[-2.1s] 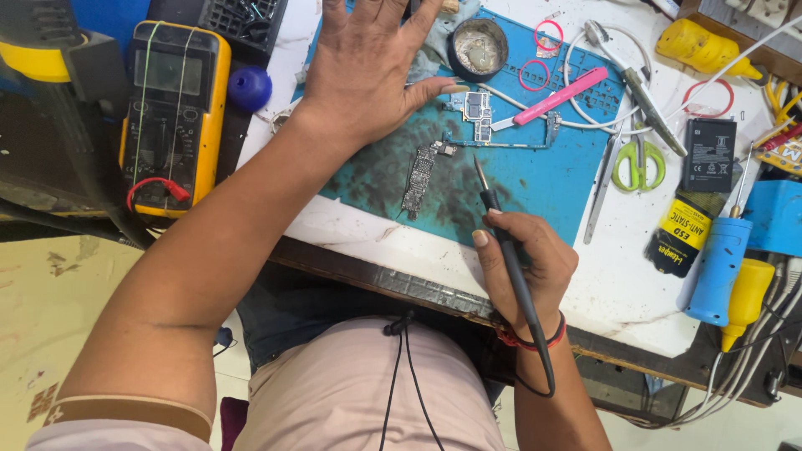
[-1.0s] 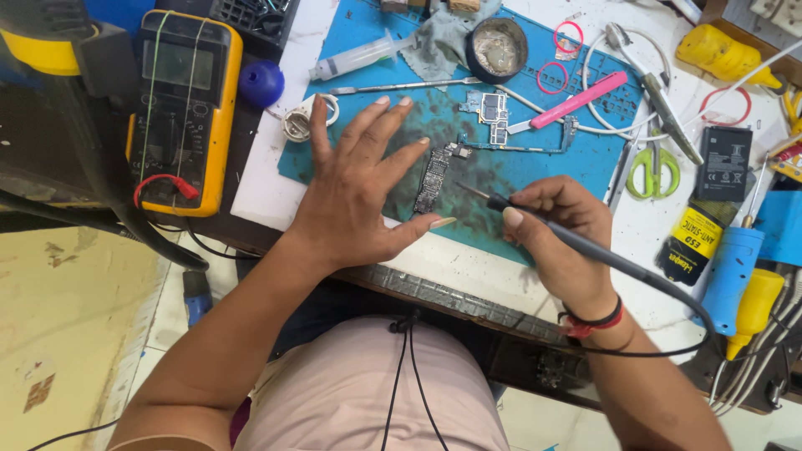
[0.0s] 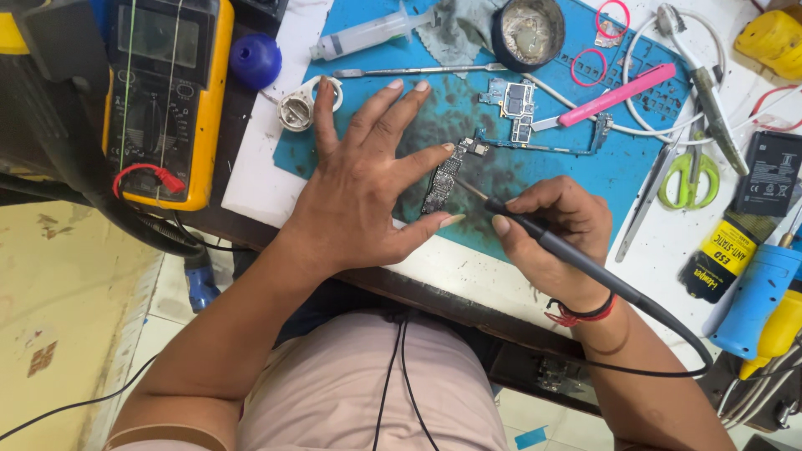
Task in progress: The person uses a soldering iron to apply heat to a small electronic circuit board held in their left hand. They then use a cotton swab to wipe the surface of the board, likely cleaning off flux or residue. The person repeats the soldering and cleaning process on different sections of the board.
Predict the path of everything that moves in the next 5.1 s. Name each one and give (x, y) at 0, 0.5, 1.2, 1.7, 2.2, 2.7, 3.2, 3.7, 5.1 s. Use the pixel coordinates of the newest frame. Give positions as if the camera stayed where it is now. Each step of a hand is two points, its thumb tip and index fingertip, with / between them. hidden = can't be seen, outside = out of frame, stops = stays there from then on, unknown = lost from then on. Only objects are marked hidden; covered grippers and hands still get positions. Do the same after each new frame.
left hand: (450, 221)/(446, 151) (445, 227)/(449, 155) (444, 227)/(448, 156) (446, 227)/(450, 156) (445, 227)/(448, 156) (446, 228)/(449, 150) (446, 223)/(447, 153) (446, 223)/(447, 153) (428, 198)/(442, 169)
right hand: (499, 220)/(516, 212) (489, 229)/(505, 217) (484, 235)/(502, 226) (484, 234)/(501, 226) (484, 234)/(499, 227) (504, 209)/(520, 201) (498, 207)/(512, 201) (497, 207)/(511, 201) (495, 218)/(514, 211)

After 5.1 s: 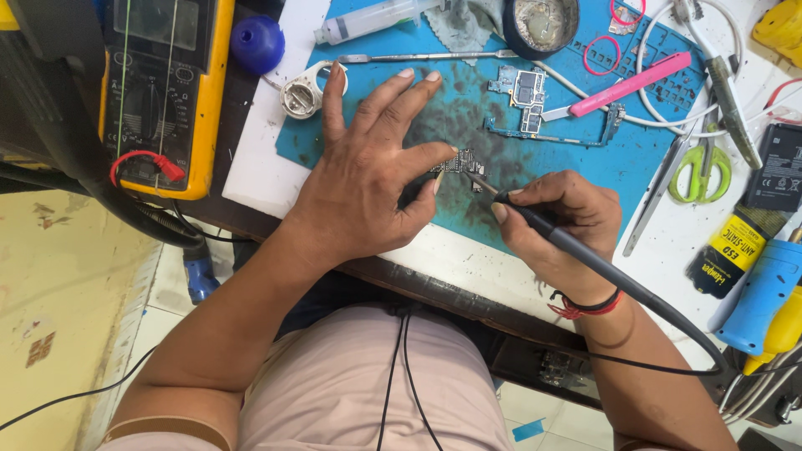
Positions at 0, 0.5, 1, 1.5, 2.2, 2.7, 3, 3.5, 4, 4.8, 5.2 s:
black-handled soldering iron: (560, 238) (560, 238) (559, 237) (558, 236) (558, 236) (556, 234) (565, 234) (510, 212) (384, 64) outside outside
small narrow dark circuit board: (449, 164) (450, 165) (449, 164) (448, 164) (448, 164) (447, 165) (431, 172) (430, 149) stops
left hand: (433, 189)/(447, 158) (433, 190)/(446, 158) (433, 190)/(446, 159) (432, 190)/(445, 159) (432, 191)/(445, 159) (431, 190)/(444, 159) (415, 194)/(424, 163) (349, 199)/(353, 170) (298, 295)/(287, 258) (361, 300)/(354, 280) (416, 223)/(407, 189)
right hand: (501, 209)/(521, 202) (499, 209)/(519, 204) (499, 209)/(518, 204) (499, 207)/(518, 202) (499, 206)/(519, 201) (496, 205)/(515, 200) (500, 201)/(517, 199) (427, 147)/(461, 143) unknown

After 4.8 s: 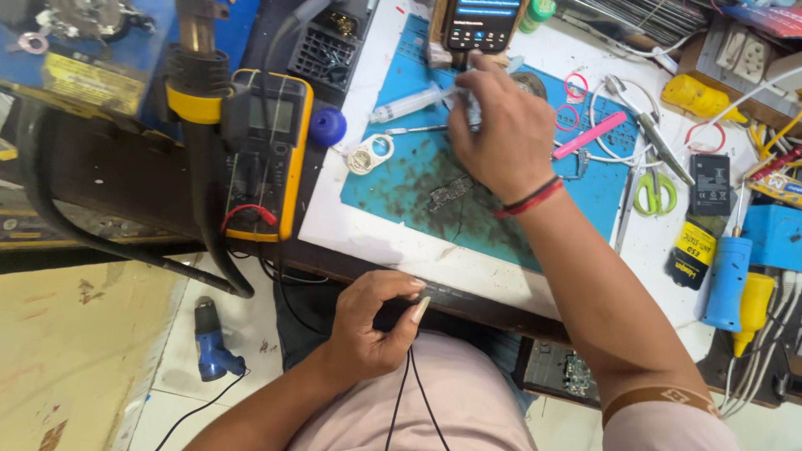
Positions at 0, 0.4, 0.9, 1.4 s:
left hand: (416, 305)/(415, 284) (453, 239)/(449, 212) (456, 226)/(455, 195) (459, 224)/(457, 192)
right hand: (454, 102)/(458, 81) (477, 100)/(479, 86) (473, 103)/(476, 89) (468, 102)/(473, 88)

